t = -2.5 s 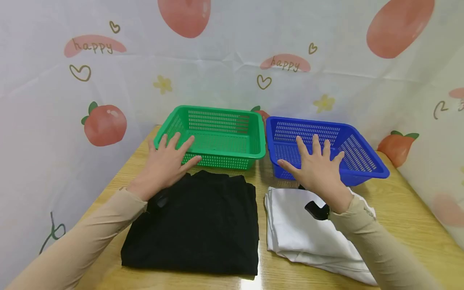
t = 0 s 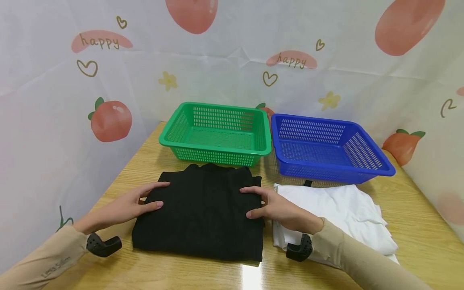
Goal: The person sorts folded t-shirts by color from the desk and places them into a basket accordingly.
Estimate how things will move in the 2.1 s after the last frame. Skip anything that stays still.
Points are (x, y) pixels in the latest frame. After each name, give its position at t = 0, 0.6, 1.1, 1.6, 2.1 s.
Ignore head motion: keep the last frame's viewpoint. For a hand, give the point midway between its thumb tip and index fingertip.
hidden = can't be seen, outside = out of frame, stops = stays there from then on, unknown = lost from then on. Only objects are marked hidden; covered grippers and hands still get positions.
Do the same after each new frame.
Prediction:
folded black t-shirt: (202, 213) (202, 206) (199, 198) (198, 178) (198, 155)
left hand: (162, 196) (158, 187) (153, 178) (144, 161) (136, 145)
right hand: (241, 204) (245, 186) (243, 177) (245, 158) (240, 132)

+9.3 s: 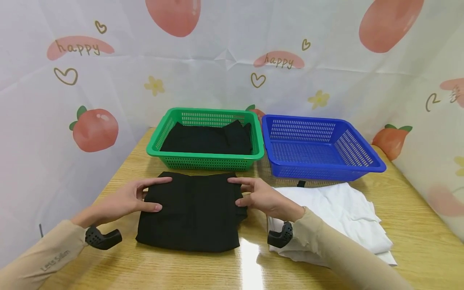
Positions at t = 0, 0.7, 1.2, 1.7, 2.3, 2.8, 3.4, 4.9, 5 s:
folded black t-shirt: (191, 212) (197, 193) (207, 145) (208, 130) (207, 133) (209, 140) stops
left hand: (163, 194) (163, 171) (171, 124) (179, 109) (181, 113) (189, 116) (219, 134) (274, 207) (275, 207)
right hand: (230, 193) (239, 174) (247, 130) (244, 117) (241, 124) (240, 124) (270, 125) (377, 196) (375, 200)

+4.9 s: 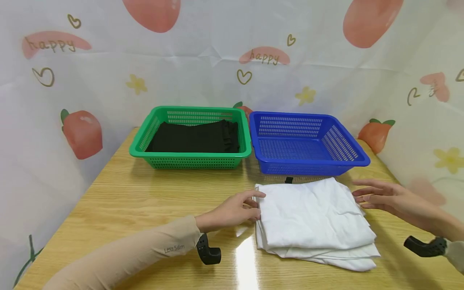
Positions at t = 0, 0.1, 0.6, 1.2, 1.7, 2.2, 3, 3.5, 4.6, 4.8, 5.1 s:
folded white t-shirt: (313, 215) (313, 215) (314, 215) (316, 214) (319, 209) (318, 205) (313, 210) (317, 200) (316, 160) (313, 153) (308, 138)
left hand: (262, 206) (262, 205) (270, 207) (280, 209) (282, 200) (280, 195) (278, 197) (276, 187) (272, 152) (270, 144) (269, 131)
right hand: (361, 190) (360, 194) (359, 202) (352, 203) (349, 199) (351, 196) (345, 206) (354, 196) (361, 160) (359, 152) (349, 140)

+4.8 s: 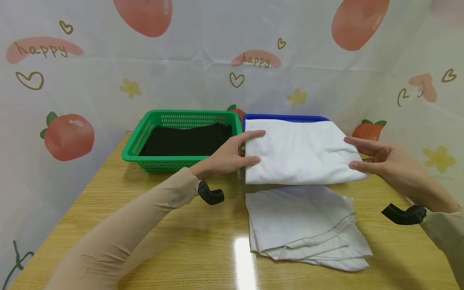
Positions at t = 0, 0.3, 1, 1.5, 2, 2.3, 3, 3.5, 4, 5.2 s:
folded white t-shirt: (302, 153) (298, 139) (298, 136) (296, 148) stops
loosely folded white t-shirt: (304, 226) (304, 226) (304, 226) (304, 226) (304, 226) (304, 226) (304, 226) (305, 224) (306, 225) (308, 207)
left hand: (261, 145) (260, 133) (266, 131) (267, 135) (264, 139) (263, 169) (249, 199) (261, 210) (267, 213) (263, 193)
right hand: (349, 152) (339, 141) (330, 137) (329, 146) (345, 146) (347, 166) (349, 190) (341, 197) (337, 205) (345, 184)

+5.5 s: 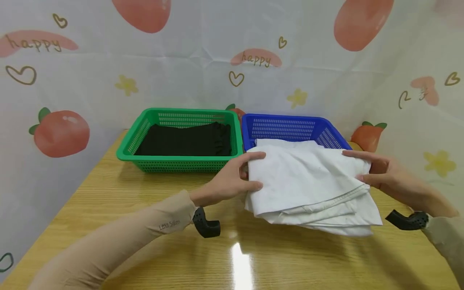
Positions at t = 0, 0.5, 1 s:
loosely folded white t-shirt: (310, 188) (310, 150) (302, 136)
left hand: (263, 170) (264, 132) (262, 124)
right hand: (351, 165) (351, 128) (337, 117)

